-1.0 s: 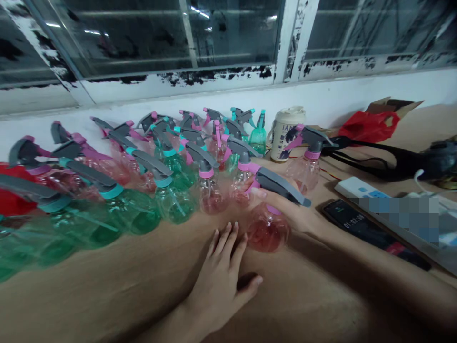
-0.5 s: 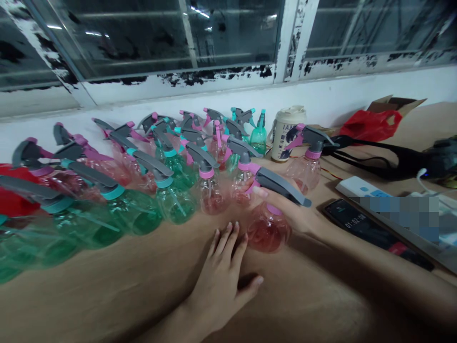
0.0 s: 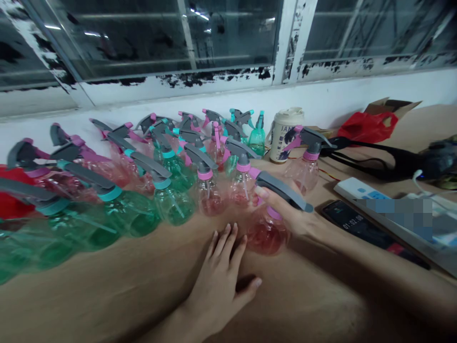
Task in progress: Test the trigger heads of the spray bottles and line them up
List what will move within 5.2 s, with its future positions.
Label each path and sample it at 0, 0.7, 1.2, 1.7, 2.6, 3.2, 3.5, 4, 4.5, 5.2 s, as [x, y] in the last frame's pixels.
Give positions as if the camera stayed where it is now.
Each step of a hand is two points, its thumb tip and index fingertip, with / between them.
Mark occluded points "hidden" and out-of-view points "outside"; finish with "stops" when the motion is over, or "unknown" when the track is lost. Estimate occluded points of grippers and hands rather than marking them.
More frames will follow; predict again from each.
pink spray bottle with grey trigger head: [270, 222] [269, 222] [269, 223] [269, 223] [289, 203] [299, 193] [287, 177] [277, 169] [281, 164] [281, 164]
left hand: [256, 278]/[247, 239] [256, 279]/[248, 239] [257, 279]/[247, 239] [256, 279]/[247, 239] [256, 277]/[246, 239] [254, 271]/[246, 237] [252, 271]/[247, 237] [251, 271]/[248, 236] [249, 257]/[246, 228] [253, 202]/[254, 184]

